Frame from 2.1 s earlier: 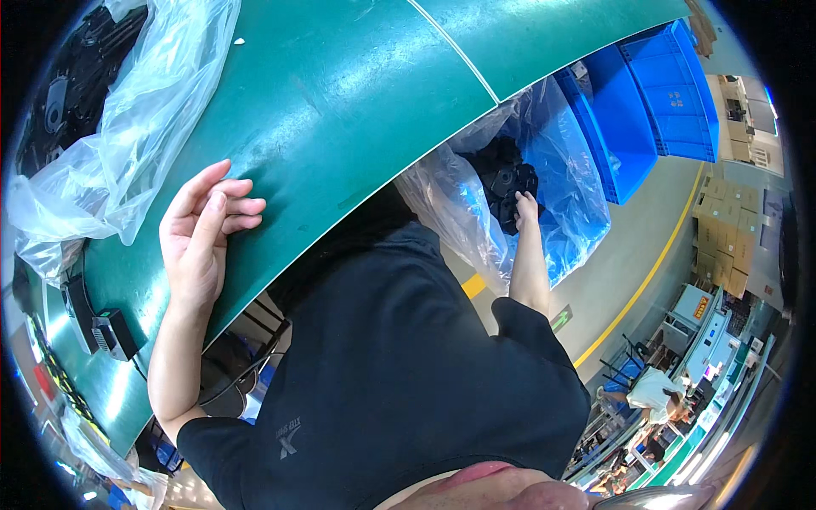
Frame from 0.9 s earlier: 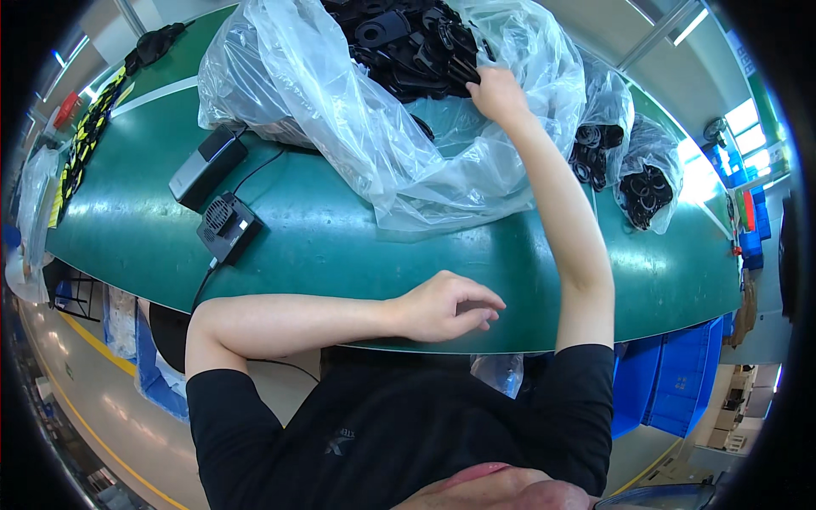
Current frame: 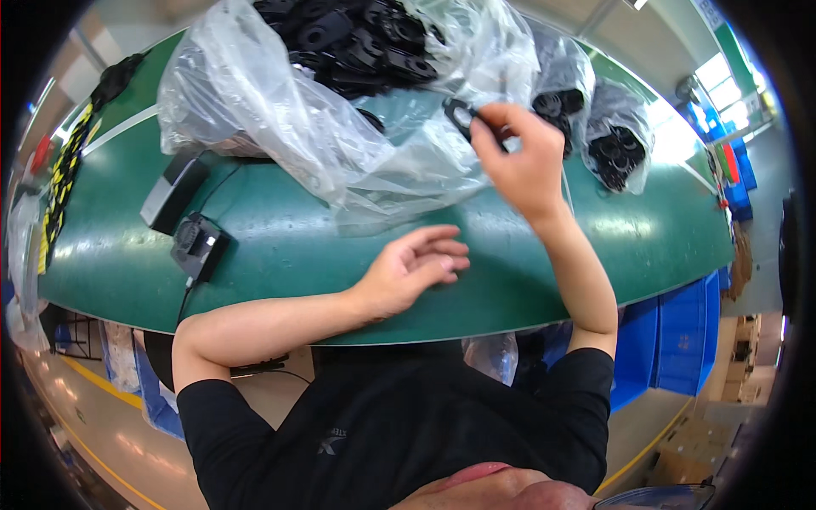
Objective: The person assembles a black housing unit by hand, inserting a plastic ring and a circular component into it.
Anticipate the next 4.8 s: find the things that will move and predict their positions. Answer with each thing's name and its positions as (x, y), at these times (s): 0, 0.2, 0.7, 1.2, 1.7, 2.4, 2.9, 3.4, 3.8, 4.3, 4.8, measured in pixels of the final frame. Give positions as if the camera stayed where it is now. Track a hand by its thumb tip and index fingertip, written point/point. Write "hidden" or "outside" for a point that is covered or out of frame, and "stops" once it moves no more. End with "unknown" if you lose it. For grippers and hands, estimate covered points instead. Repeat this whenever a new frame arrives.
black plastic housing with round hole: (469, 122) (447, 222) (453, 261) (458, 256) (451, 263) (455, 274) stops
black circular disc insert: hidden hidden (547, 139) (548, 138) (452, 241) (455, 256) stops
left hand: (450, 268)/(462, 239) (437, 242)/(448, 219) (437, 233)/(447, 235) (442, 236)/(456, 233) (439, 230)/(457, 230) (444, 251)/(456, 245) (440, 245)/(453, 245) unknown
right hand: (476, 124)/(480, 114) (457, 242)/(458, 232) (541, 144)/(544, 140) (559, 139)/(552, 144) (461, 266)/(462, 245) (499, 229)/(495, 220) (611, 168)/(614, 165) (631, 155)/(630, 156) (627, 156)/(626, 156) (629, 166)/(628, 165) (629, 172)/(626, 168)

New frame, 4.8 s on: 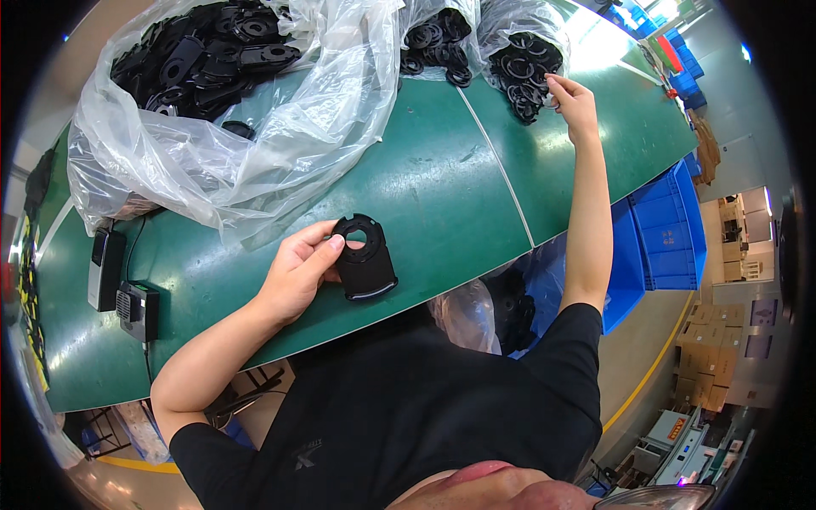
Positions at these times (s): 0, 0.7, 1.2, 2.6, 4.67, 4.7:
thin black plastic ring: hidden hidden (510, 89) (404, 201) (371, 245) (372, 245)
left hand: (338, 236)/(357, 228) (338, 236)/(355, 227) (341, 237)/(359, 227) (334, 224)/(352, 212) (349, 241)/(365, 231) (349, 241)/(366, 233)
right hand: (547, 79)/(543, 76) (492, 77)/(492, 70) (508, 81)/(508, 76) (410, 214)/(407, 171) (356, 228)/(355, 229) (356, 228)/(355, 229)

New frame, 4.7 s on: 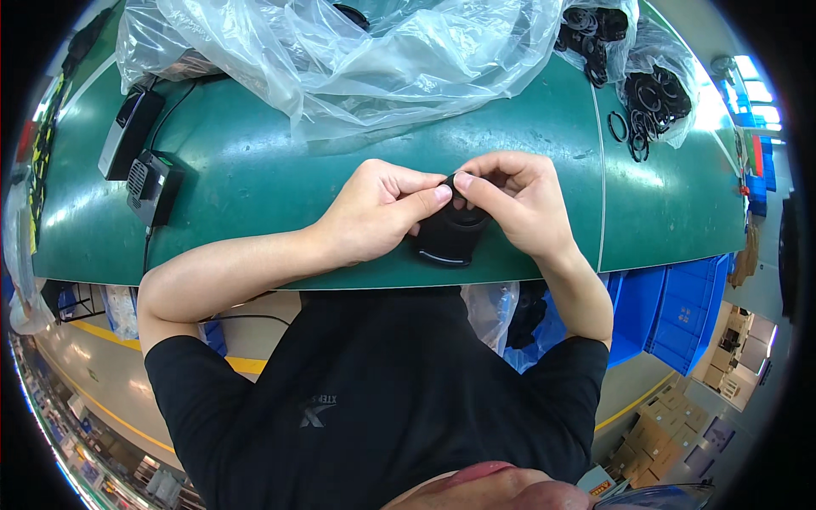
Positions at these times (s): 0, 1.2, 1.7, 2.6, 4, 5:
black plastic housing with round hole: (450, 231) (454, 192) (457, 191) (454, 190) (453, 215) (456, 232)
thin black plastic ring: (468, 204) (457, 167) (460, 169) (457, 170) (457, 184) (452, 193)
left hand: (447, 190)/(463, 187) (447, 192)/(461, 167) (447, 190)/(460, 166) (449, 199)/(462, 172) (448, 187)/(460, 174) (450, 196)/(459, 188)
right hand: (462, 179)/(455, 179) (473, 190)/(490, 152) (481, 190)/(489, 169) (471, 195)/(492, 171) (471, 189)/(474, 179) (468, 196)/(467, 192)

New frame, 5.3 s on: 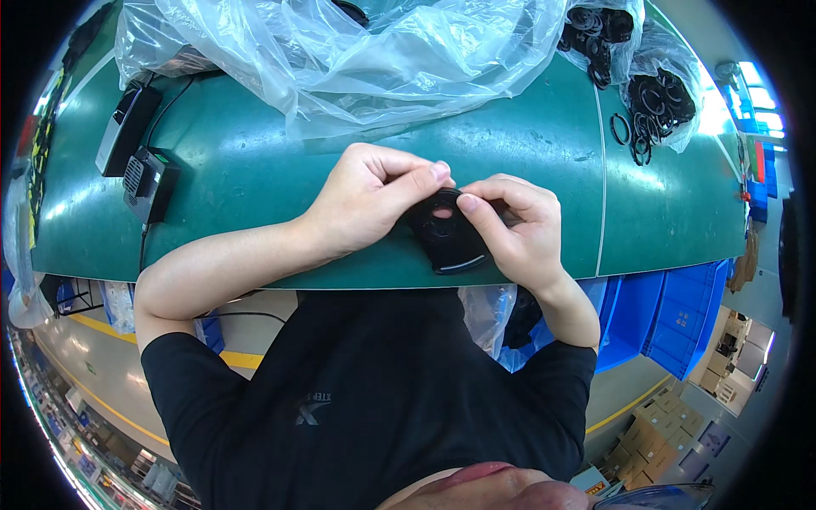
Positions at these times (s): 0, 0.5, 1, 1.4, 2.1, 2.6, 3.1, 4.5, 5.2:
black plastic housing with round hole: (449, 235) (455, 234) (451, 247) (466, 206) (465, 210) (465, 240) (466, 243) hidden hidden
thin black plastic ring: (442, 204) (448, 205) (443, 219) (466, 178) (468, 184) (469, 211) (469, 217) hidden hidden
left hand: (442, 169)/(452, 185) (444, 174)/(459, 174) (445, 198)/(450, 193) (446, 191)/(460, 182) (448, 196)/(461, 184) (453, 202)/(460, 215) (451, 205)/(461, 218) (432, 208)/(449, 197) (456, 231)/(471, 226)
right hand: (464, 200)/(465, 194) (469, 196)/(465, 190) (461, 202)/(456, 199) (489, 182)/(490, 151) (475, 203)/(472, 171) (490, 190)/(473, 192) (499, 224)/(482, 211) (595, 316)/(592, 311) outside

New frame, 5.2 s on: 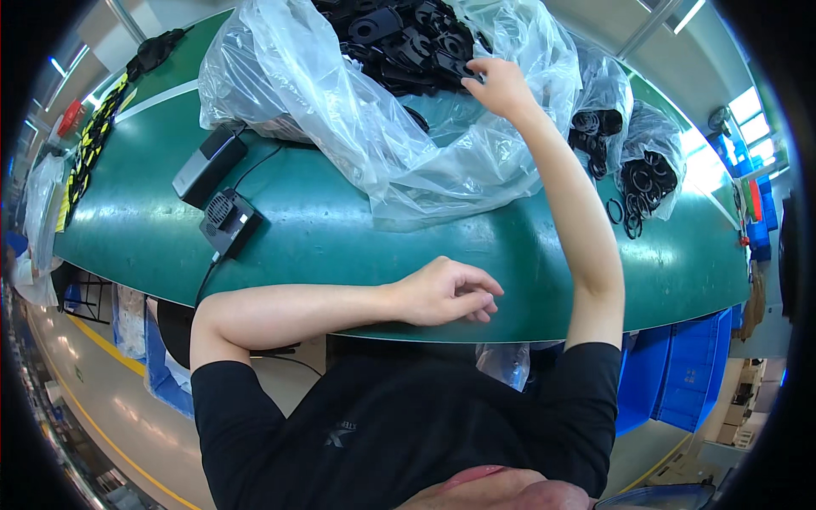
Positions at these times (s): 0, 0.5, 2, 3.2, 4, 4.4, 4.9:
black plastic housing with round hole: (454, 66) (484, 60) (480, 270) (484, 275) stops
black circular disc insert: hidden hidden (596, 162) (486, 255) (486, 253) (489, 253) (492, 258)
thin black plastic ring: (613, 212) (613, 212) hidden (615, 211) (543, 258) (541, 259) (503, 258)
left hand: (487, 298)/(497, 295) (488, 295)/(498, 296) (474, 239)/(487, 237) (479, 250)/(490, 252) (475, 244)/(488, 253) (479, 248)/(493, 253) (480, 256)/(494, 247)
right hand: (469, 79)/(470, 66) (508, 68)/(504, 50) (599, 176)/(599, 168) (606, 214)/(609, 211) (538, 267)/(552, 237) (533, 273)/(548, 236) (497, 279)/(518, 237)

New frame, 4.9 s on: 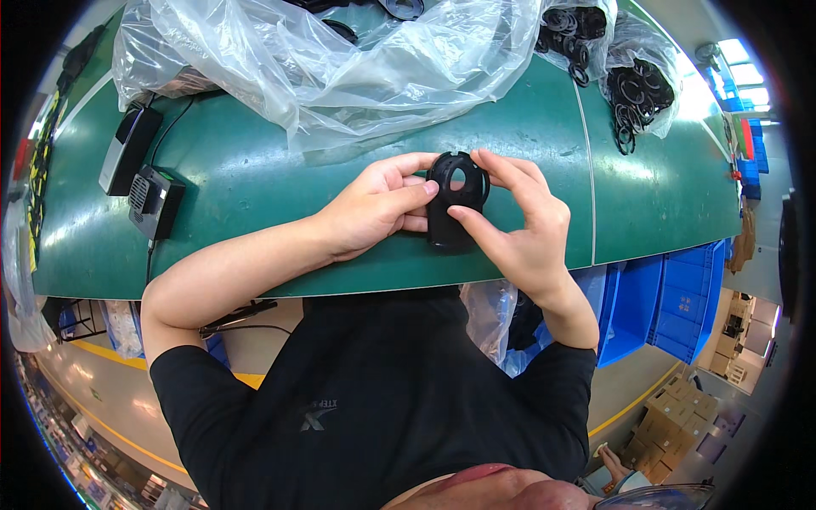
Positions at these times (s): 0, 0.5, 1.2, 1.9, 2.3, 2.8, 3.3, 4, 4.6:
black plastic housing with round hole: (453, 204) (451, 206) (452, 229) (455, 212) (451, 206) (454, 209) (456, 213) stops
thin black plastic ring: (464, 182) (451, 179) (462, 203) (461, 183) (457, 182) (460, 188) (459, 201) stops
left hand: (439, 180)/(459, 166) (440, 184)/(459, 167) (445, 203)/(462, 193) (446, 186)/(455, 182) (446, 205)/(456, 182) (446, 210)/(461, 182) (444, 219)/(460, 191) (446, 216)/(461, 193) (451, 218)/(460, 173)
right hand: (464, 206)/(485, 152) (454, 205)/(467, 154) (464, 186)/(460, 177) (473, 200)/(487, 153) (469, 209)/(481, 159) (483, 208)/(493, 185) (470, 222)/(484, 209) (464, 215)/(486, 186) (485, 198)/(491, 183)

